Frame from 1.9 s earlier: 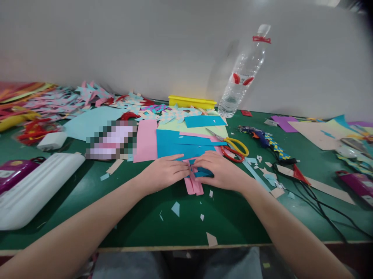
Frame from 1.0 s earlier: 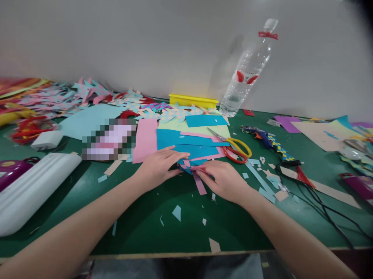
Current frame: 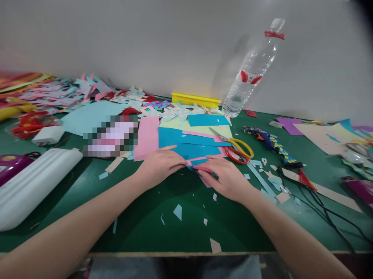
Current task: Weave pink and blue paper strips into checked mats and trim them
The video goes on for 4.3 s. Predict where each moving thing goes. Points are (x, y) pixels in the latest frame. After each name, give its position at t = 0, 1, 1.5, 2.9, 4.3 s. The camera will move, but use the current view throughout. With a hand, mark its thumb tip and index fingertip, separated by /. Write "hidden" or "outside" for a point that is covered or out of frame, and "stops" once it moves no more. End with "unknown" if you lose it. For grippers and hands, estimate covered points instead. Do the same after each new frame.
pink and blue woven paper mat: (194, 167) (197, 159) (194, 160) (191, 186) (192, 188)
left hand: (185, 165)/(187, 166) (183, 157)/(183, 154) (185, 161)/(182, 148) (181, 195)/(183, 164) (187, 189)/(182, 175)
right hand: (201, 172)/(195, 170) (203, 166)/(200, 159) (199, 166)/(197, 163) (206, 198)/(200, 173) (196, 200)/(191, 174)

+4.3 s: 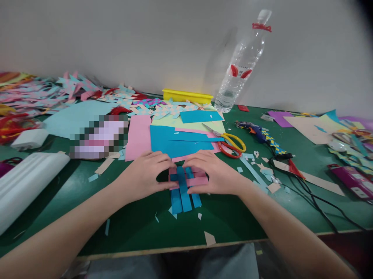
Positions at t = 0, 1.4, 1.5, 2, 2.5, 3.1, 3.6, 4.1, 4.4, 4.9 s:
left hand: (179, 185)/(175, 172) (179, 187)/(174, 171) (178, 187)/(174, 171) (178, 189)/(173, 171) (180, 186)/(171, 175) (183, 183)/(173, 185) (183, 176)/(178, 182) (182, 166)/(176, 171) (179, 161)/(175, 165) (180, 180)/(178, 162)
right hand: (188, 196)/(183, 170) (181, 188)/(182, 178) (181, 189)/(182, 178) (181, 183)/(182, 177) (182, 177)/(182, 178) (184, 174)/(183, 177) (185, 166)/(183, 167) (183, 173)/(185, 176) (182, 168)/(185, 171) (185, 154)/(186, 159)

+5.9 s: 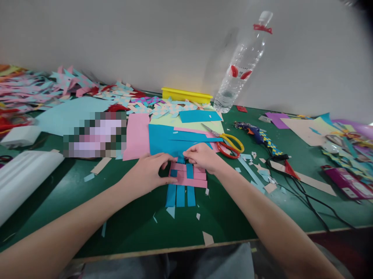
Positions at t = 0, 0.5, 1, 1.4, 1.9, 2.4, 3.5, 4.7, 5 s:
left hand: (177, 179)/(174, 164) (177, 179)/(173, 165) (177, 179)/(173, 165) (178, 179)/(174, 163) (179, 178)/(177, 182) (181, 179)/(180, 180) (178, 171)/(178, 169) (179, 170)/(173, 174) (179, 170)/(175, 174)
right hand: (183, 153)/(185, 159) (183, 154)/(186, 159) (181, 157)/(193, 162) (181, 157)/(194, 159) (180, 160)/(193, 162) (181, 158)/(194, 160) (176, 160)/(194, 166) (175, 161)/(194, 167) (177, 158)/(196, 166)

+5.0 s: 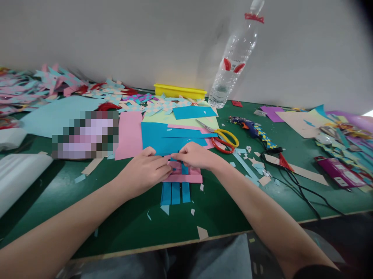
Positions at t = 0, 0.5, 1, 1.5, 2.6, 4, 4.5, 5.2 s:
left hand: (171, 167)/(167, 171) (172, 168)/(168, 172) (172, 174)/(168, 180) (173, 189)/(169, 198) (164, 193)/(174, 158) (179, 188)/(183, 151) (175, 176)/(182, 150) (168, 182)/(174, 155)
right hand: (170, 155)/(188, 163) (183, 168)/(181, 170) (183, 169)/(181, 172) (183, 169)/(182, 174) (171, 204)/(173, 193) (181, 165)/(179, 168) (181, 165)/(180, 169) (189, 167)/(179, 162)

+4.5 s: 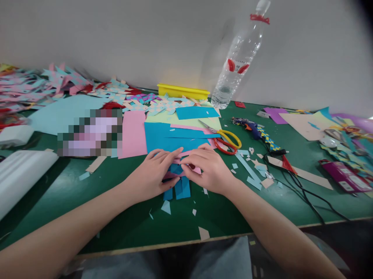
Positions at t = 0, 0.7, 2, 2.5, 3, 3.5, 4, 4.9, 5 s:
left hand: (177, 175)/(185, 150) (171, 182)/(177, 155) (171, 182)/(176, 156) (172, 188)/(177, 158) (172, 188)/(177, 159) (172, 188)/(177, 159) (171, 187)/(177, 156) (172, 179)/(175, 160) (171, 180)/(175, 161)
right hand: (184, 165)/(183, 169) (192, 168)/(182, 162) (185, 181)/(181, 163) (178, 194)/(179, 177) (175, 190)/(179, 178) (175, 183)/(178, 178) (176, 178)/(178, 176) (176, 169)/(178, 170) (175, 177)/(177, 175)

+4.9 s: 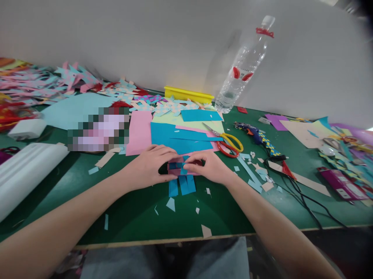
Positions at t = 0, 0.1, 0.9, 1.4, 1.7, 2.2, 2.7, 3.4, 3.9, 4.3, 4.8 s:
left hand: (178, 177)/(181, 160) (177, 178)/(181, 161) (177, 178)/(180, 159) (176, 173)/(176, 164) (177, 172)/(176, 159) (177, 174)/(175, 159) (177, 174)/(175, 159) (179, 174)/(176, 160) (175, 169)/(175, 155) (175, 172)/(174, 157) (175, 172)/(174, 159)
right hand: (183, 168)/(184, 169) (182, 176)/(183, 174) (182, 192)/(182, 174) (181, 193)/(182, 177) (180, 192)/(183, 177) (184, 161)/(183, 158) (178, 157)/(179, 158) (178, 155)/(178, 155) (184, 154)/(184, 152) (184, 189)/(183, 169) (180, 183)/(180, 171)

